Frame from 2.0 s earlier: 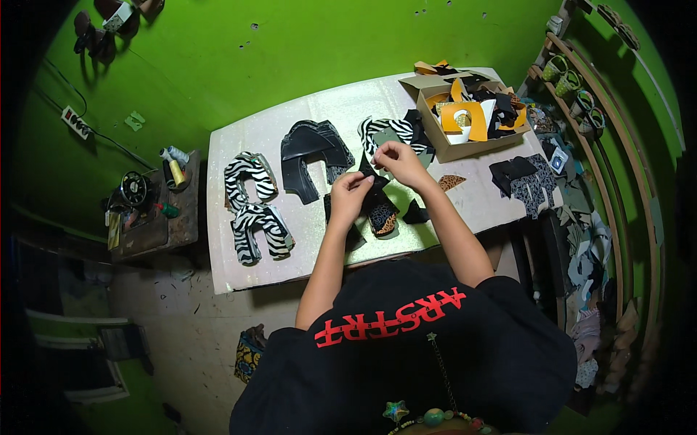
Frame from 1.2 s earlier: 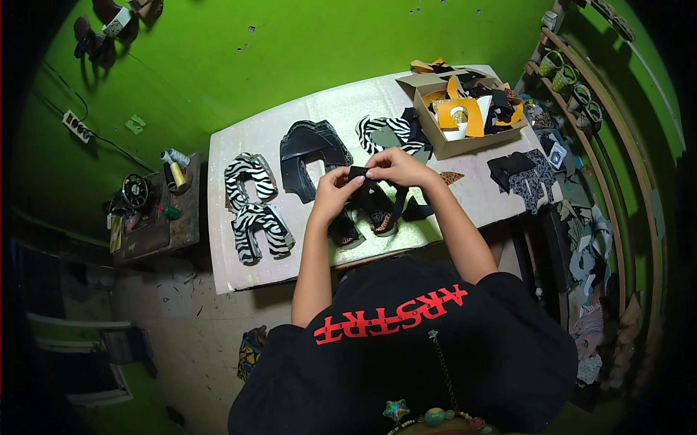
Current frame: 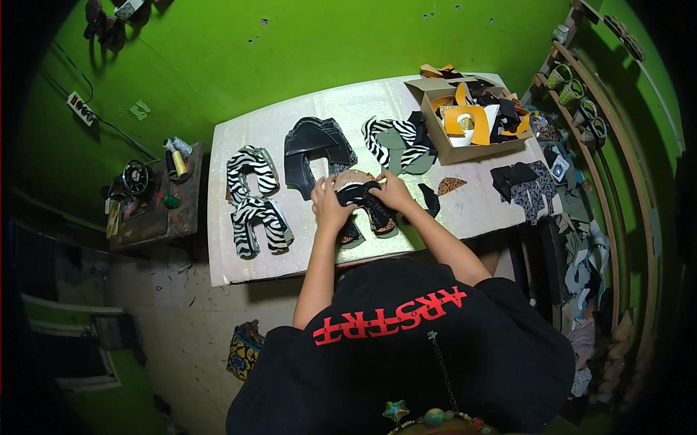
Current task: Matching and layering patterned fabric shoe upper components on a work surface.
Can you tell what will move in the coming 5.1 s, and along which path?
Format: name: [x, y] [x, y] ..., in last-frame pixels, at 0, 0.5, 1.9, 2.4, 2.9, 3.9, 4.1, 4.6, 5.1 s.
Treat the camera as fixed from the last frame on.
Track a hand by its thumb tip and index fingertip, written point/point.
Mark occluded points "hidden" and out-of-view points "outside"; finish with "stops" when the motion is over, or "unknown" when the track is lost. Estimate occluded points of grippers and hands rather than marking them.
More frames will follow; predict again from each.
black patterned U-shaped upper: [364, 200] [378, 210] stops
black patterned U-shaped upper: [430, 200] [430, 200] [430, 200] [430, 200] [430, 200] [430, 200] [430, 200] [435, 172] [446, 160]
zebra-print toe piece: hidden [398, 150] [373, 160] [347, 185] [340, 191] [356, 178] stops
left hand: [353, 207]/[332, 180] [359, 201]/[352, 175] [355, 183]/[352, 176] [337, 199]/[333, 197] [340, 197]/[333, 196] [361, 195]/[356, 190] [362, 196]/[357, 189] [380, 190]/[374, 183] [392, 176]/[385, 173]
right hand: [371, 193]/[380, 183] [401, 162]/[407, 151] [380, 168]/[370, 157] [361, 187]/[364, 180] [362, 187]/[366, 179] [394, 162]/[400, 159] [411, 170]/[418, 164] [419, 199]/[427, 190] [406, 193]/[407, 184]

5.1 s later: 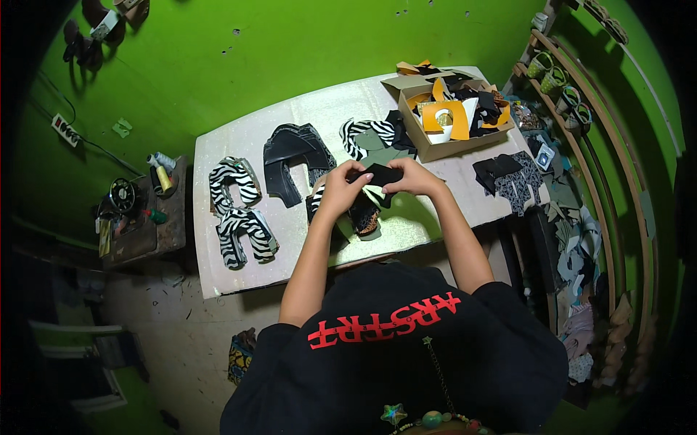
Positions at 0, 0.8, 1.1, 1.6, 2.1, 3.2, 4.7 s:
black patterned U-shaped upper: [378, 177] [350, 175] [339, 182] [327, 179] [330, 181] [335, 205] [347, 207]
left hand: [370, 178]/[363, 175] [346, 188]/[338, 182] [345, 183]/[343, 182] [334, 185]/[334, 181] [334, 187]/[326, 177] [316, 209]/[313, 208] unknown
right hand: [386, 194]/[386, 185] [375, 156]/[368, 153] [354, 168]/[349, 163] [344, 191]/[341, 171] [355, 176]/[349, 169] [350, 191]/[353, 184] [386, 143]/[398, 135]

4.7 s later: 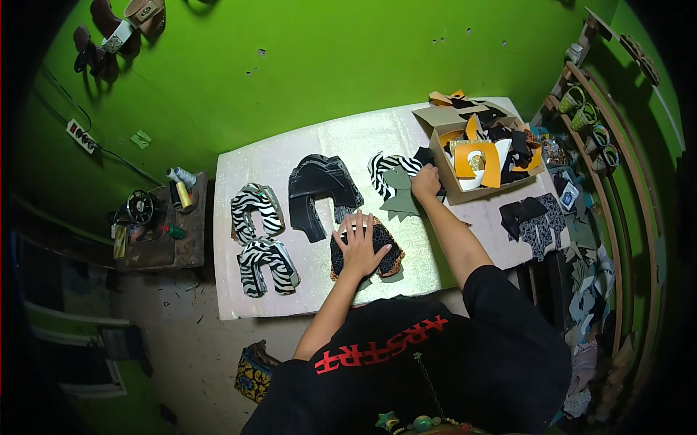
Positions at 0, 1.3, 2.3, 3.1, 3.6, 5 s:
orange U-shaped upper: [477, 156] [477, 156] [477, 156] [477, 156] [479, 159] [401, 211]
right hand: [414, 178]/[427, 171] [375, 226]/[379, 220] [370, 229]/[382, 222] [377, 223]/[383, 224] [458, 182]/[462, 178] [413, 201]/[412, 205]

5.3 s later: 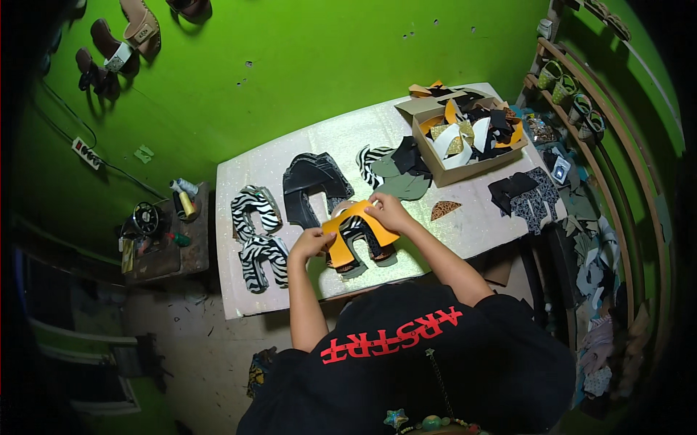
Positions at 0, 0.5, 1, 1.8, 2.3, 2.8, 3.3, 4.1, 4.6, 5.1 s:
olive green toe piece: hidden hidden [400, 188] [389, 188] [388, 175] [346, 219] stops
left hand: [335, 235]/[331, 241] [334, 238]/[325, 248] [358, 229]/[346, 229] [366, 236]/[343, 220] [340, 215]/[342, 219] [341, 223]/[337, 220] [335, 229]/[329, 229] [335, 225]/[333, 220] [392, 211]/[388, 204] [416, 192]/[424, 169]
right hand: [366, 211]/[371, 207] [366, 218]/[373, 208] [367, 221]/[365, 213] [397, 195]/[403, 183] [397, 181]/[401, 175] [357, 214]/[361, 209] [357, 217]/[364, 214] [357, 213]/[367, 211] [400, 179]/[402, 178] [439, 179]/[441, 171]

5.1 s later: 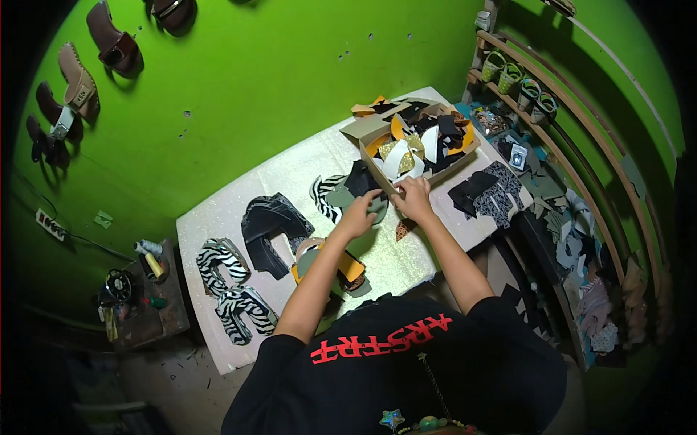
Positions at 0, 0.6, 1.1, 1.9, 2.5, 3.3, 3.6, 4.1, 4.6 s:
cardboard box of fabric pieces: [416, 149] [410, 163] stops
leopard-print U-shaped upper with brown backing: hidden hidden hidden [364, 190] [347, 177] [333, 184] [332, 192] [306, 210] [338, 251]
left hand: [375, 216]/[379, 191] [380, 213]/[368, 198] [379, 214]/[370, 200] [371, 197]/[363, 181] [344, 182]/[340, 181] [325, 190]/[322, 186] [318, 199]/[315, 186] [297, 218]/[290, 206] [326, 250]/[324, 243]
right hand: [396, 197]/[396, 189] [413, 165]/[411, 155] [429, 157]/[428, 151] [374, 177]/[371, 171] [388, 187]/[381, 176] [374, 185]/[367, 170] [355, 209]/[335, 195] [337, 218]/[335, 202] [347, 238]/[340, 239]

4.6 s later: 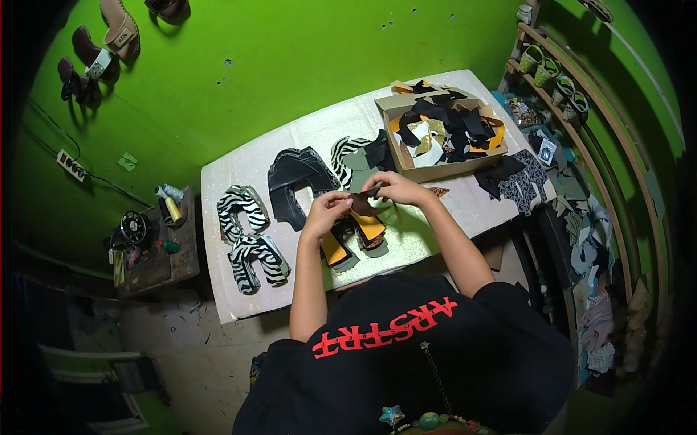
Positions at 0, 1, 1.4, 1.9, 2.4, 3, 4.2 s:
leopard-print U-shaped upper with brown backing: [364, 202] [350, 201] [342, 219] [342, 219] [342, 227] stops
small leopard-print toe piece: [438, 191] [438, 191] [438, 191] [438, 191] [425, 198] [398, 198] [329, 211]
left hand: [351, 204]/[350, 198] [328, 194]/[329, 194] [320, 225]/[316, 227] [317, 222]/[309, 222] [378, 210]/[376, 207] [371, 211]/[369, 204] [324, 220]/[322, 219]
right hand: [373, 195]/[367, 196] [361, 202]/[363, 196] [354, 210]/[362, 204] [359, 208]/[367, 202] [428, 196]/[430, 186] [400, 205]/[405, 197] [343, 208]/[347, 203]

